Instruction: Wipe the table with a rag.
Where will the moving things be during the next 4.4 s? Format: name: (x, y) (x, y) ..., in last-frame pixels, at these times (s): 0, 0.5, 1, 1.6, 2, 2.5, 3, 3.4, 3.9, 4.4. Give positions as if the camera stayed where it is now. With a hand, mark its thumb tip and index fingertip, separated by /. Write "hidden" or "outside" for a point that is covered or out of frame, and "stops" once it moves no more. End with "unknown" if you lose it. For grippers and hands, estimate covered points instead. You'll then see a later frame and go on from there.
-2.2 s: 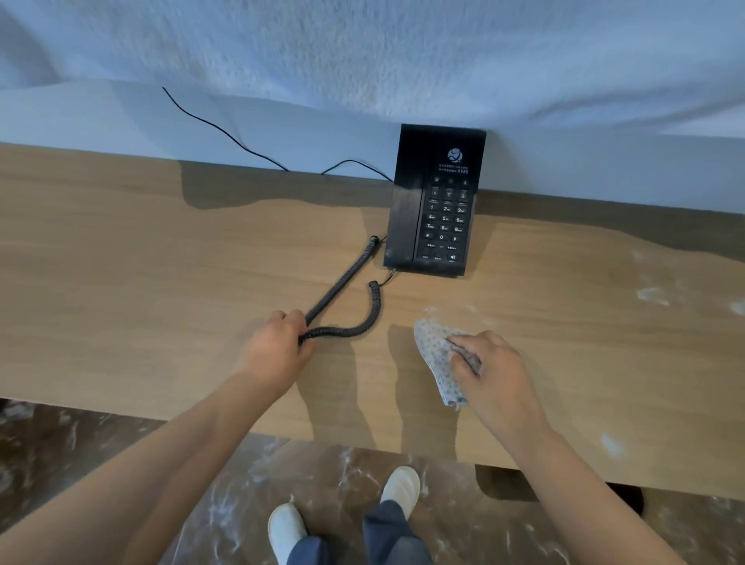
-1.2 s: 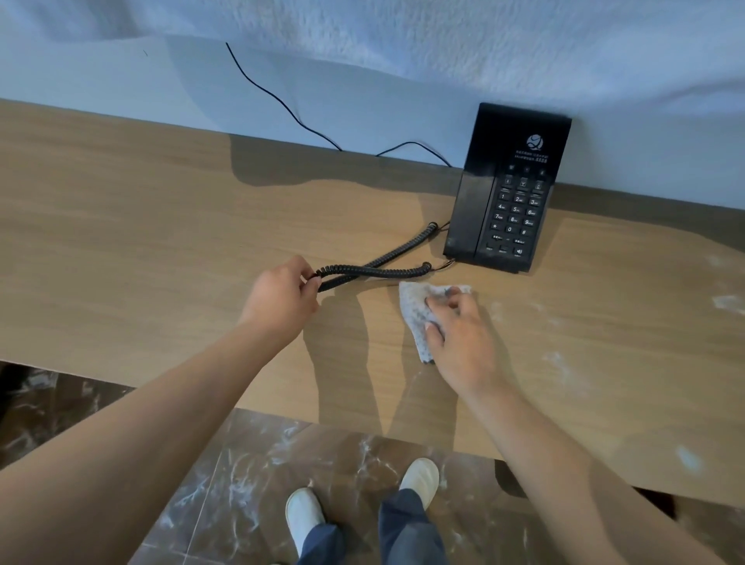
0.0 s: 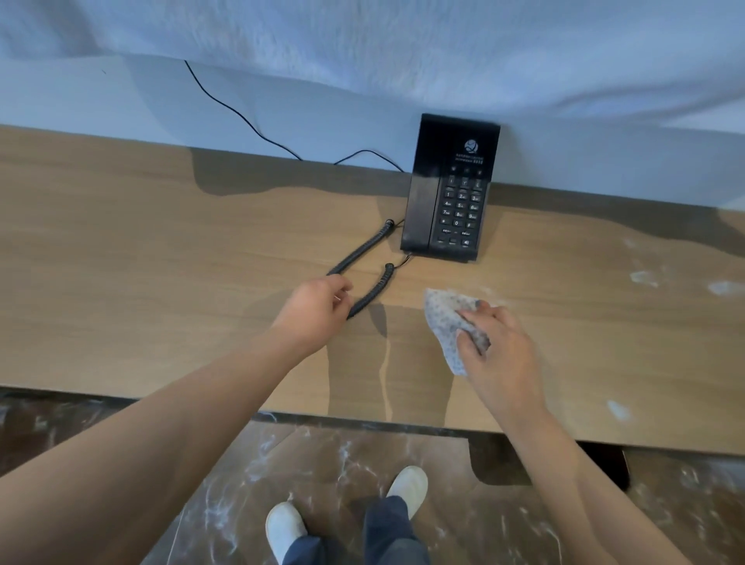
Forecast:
gray dotted rag: (452, 325) (489, 296) (496, 293) (455, 269) (446, 279) (440, 353) (435, 483) (491, 450) (539, 335) (516, 232)
black coiled telephone cord: (363, 273) (333, 275) (333, 275) (346, 273) (354, 277) stops
left hand: (346, 295)/(349, 285) (429, 260)/(402, 218) (442, 247)/(409, 216) (405, 270)/(391, 244) (387, 319)/(376, 304) (376, 356)/(369, 342) (361, 403)/(361, 376) (392, 395)/(388, 370) (440, 349)/(423, 327) (436, 346)/(419, 325)
right hand: (461, 333)/(460, 311) (500, 302)/(494, 285) (506, 299)/(501, 283) (467, 271)/(458, 262) (447, 287)/(449, 271) (443, 368)/(441, 343) (449, 481)/(434, 466) (503, 458)/(495, 435) (550, 341)/(541, 319) (528, 232)/(521, 219)

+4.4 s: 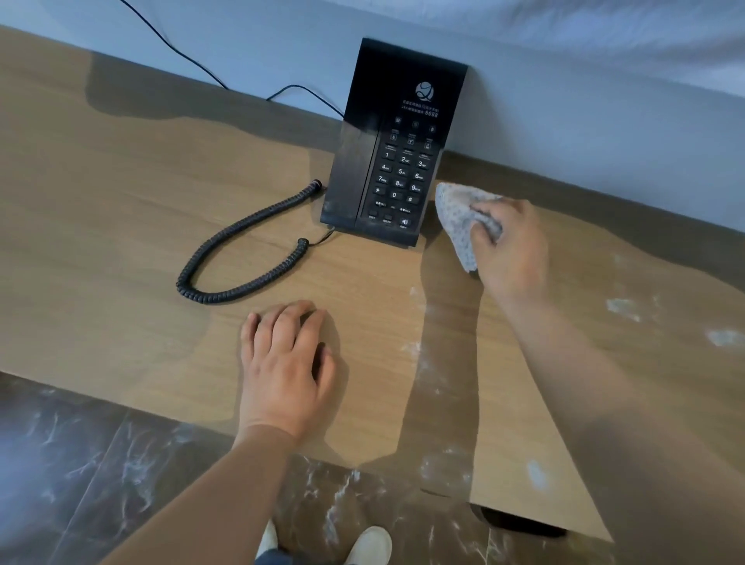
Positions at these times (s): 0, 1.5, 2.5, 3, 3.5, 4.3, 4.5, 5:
gray dotted rag: (464, 219) (434, 299) (382, 498) (450, 491) (531, 466) (533, 237) (531, 209) (513, 186)
left hand: (323, 349)/(316, 317) (325, 347)/(317, 314) (329, 344)/(318, 313) (340, 356)/(332, 325) (394, 377)/(385, 346) (407, 360)/(395, 326) stops
right hand: (478, 221)/(475, 203) (432, 316)/(423, 291) (408, 517)/(378, 512) (474, 507)/(452, 490) (547, 458)/(549, 445) (560, 232)/(540, 215) (557, 206)/(536, 190) (508, 198)/(508, 174)

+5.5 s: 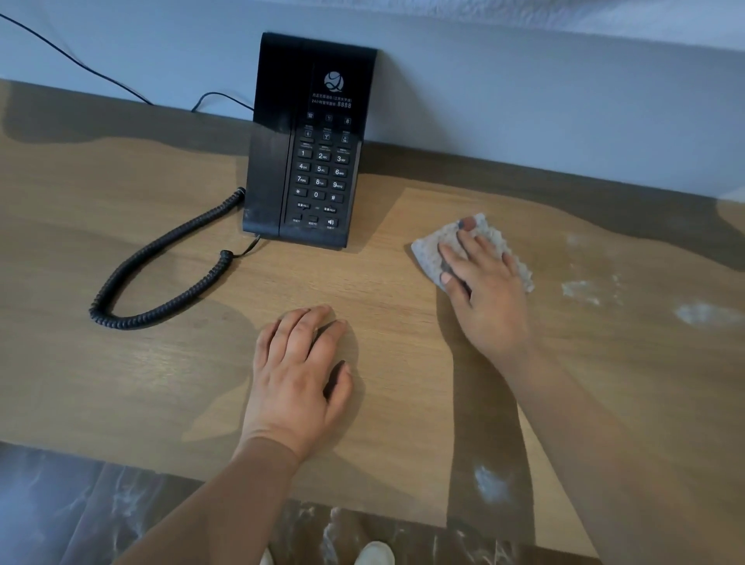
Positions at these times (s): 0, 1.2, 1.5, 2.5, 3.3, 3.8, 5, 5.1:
gray dotted rag: (466, 253) (449, 540) (418, 497) outside (607, 391) (577, 268) (527, 226) (529, 244)
left hand: (340, 363)/(335, 328) (325, 401)/(324, 355) (241, 471)/(256, 414) (145, 550)/(174, 499) (442, 398)/(434, 354) (447, 364)/(437, 333) (448, 359)/(434, 330) (447, 358)/(436, 330)
right hand: (449, 272)/(443, 241) outside/(466, 520) (408, 510)/(428, 469) outside (630, 393)/(615, 361) (600, 265)/(583, 243) (520, 240)/(522, 210) (522, 260)/(523, 228)

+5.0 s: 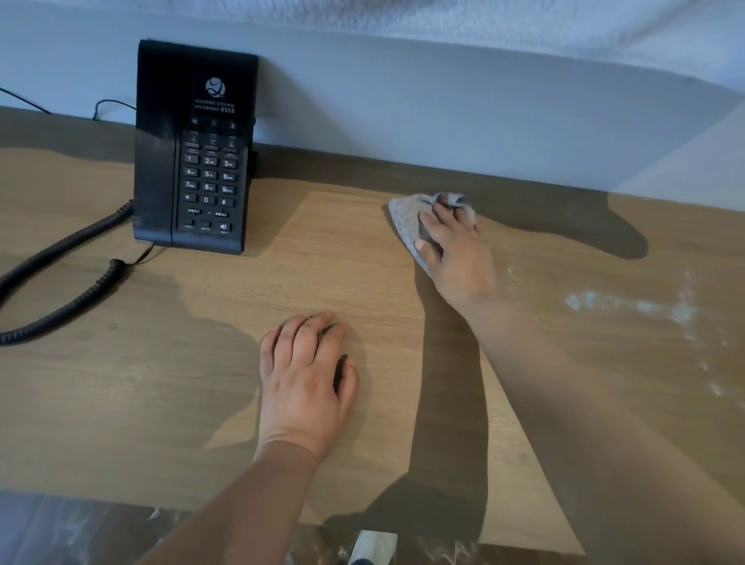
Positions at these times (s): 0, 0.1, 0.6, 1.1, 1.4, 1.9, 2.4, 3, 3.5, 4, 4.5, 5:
gray dotted rag: (427, 224) (427, 241) (427, 354) (409, 495) (401, 558) (498, 407) (505, 236) (482, 193) (483, 243) (486, 329) (480, 416) (462, 530)
left hand: (342, 357)/(334, 330) (341, 356)/(335, 330) (342, 357)/(334, 328) (351, 354)/(337, 327) (352, 354)/(338, 327) (352, 354)/(338, 322) (359, 359)/(342, 321) (355, 358)/(341, 324) (355, 358)/(342, 325) (355, 358)/(342, 322) (361, 358)/(343, 319) (362, 357)/(344, 320)
right hand: (420, 238)/(423, 208) (420, 257)/(423, 226) (416, 379)/(421, 339) (406, 523)/(407, 478) outside/(405, 553) (509, 433)/(504, 393) (520, 246)/(510, 219) (489, 193)/(485, 179) (484, 255)/(485, 231) (483, 344)/(485, 314) (481, 439)/(481, 397) (464, 555)/(465, 518)

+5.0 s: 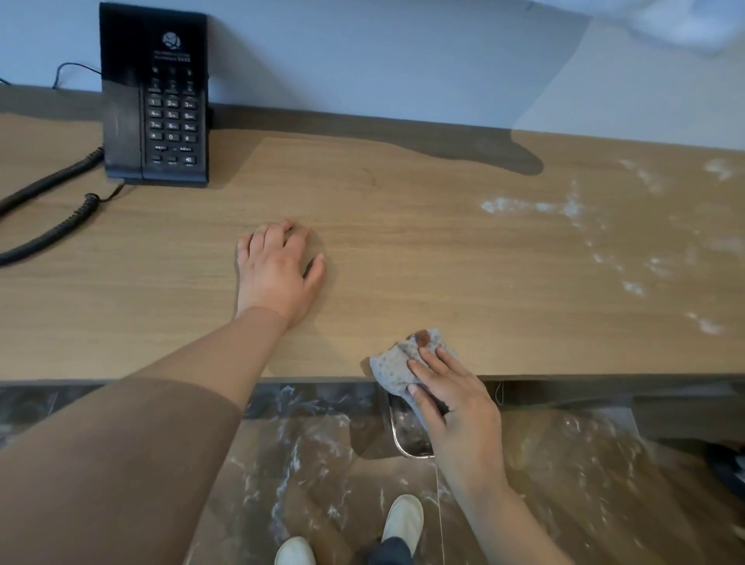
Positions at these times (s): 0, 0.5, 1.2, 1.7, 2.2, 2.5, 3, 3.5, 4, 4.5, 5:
gray dotted rag: (410, 367) (446, 388) (501, 214) (469, 133) (449, 136) (459, 164) (480, 256) (490, 347) (483, 381) (527, 212) (509, 138)
left hand: (319, 254)/(302, 231) (370, 279)/(358, 255) (406, 251)/(388, 235) stops
right hand: (413, 385)/(411, 357) (460, 402)/(458, 368) (512, 220)/(509, 195) (478, 134)/(472, 115) (452, 140)/(448, 127) (454, 173)/(446, 154) (479, 271)/(464, 247) (491, 364)/(473, 338) (504, 397)/(497, 366) (541, 223)/(540, 195) (526, 141)/(515, 124)

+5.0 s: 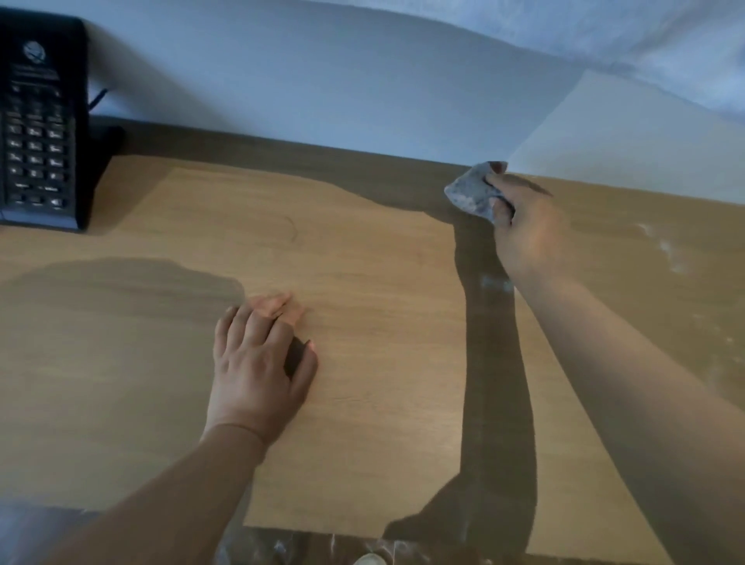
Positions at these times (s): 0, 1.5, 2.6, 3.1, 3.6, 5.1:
gray dotted rag: (477, 192) (468, 415) outside (613, 404) (566, 235) (548, 330)
left hand: (309, 342)/(296, 311) (317, 345)/(301, 312) (440, 441)/(420, 377) (461, 377)/(440, 340) stops
right hand: (498, 201)/(489, 174) (462, 434)/(459, 386) outside/(567, 562) (632, 429)/(637, 400) (585, 243)/(572, 222) (542, 345)/(526, 319)

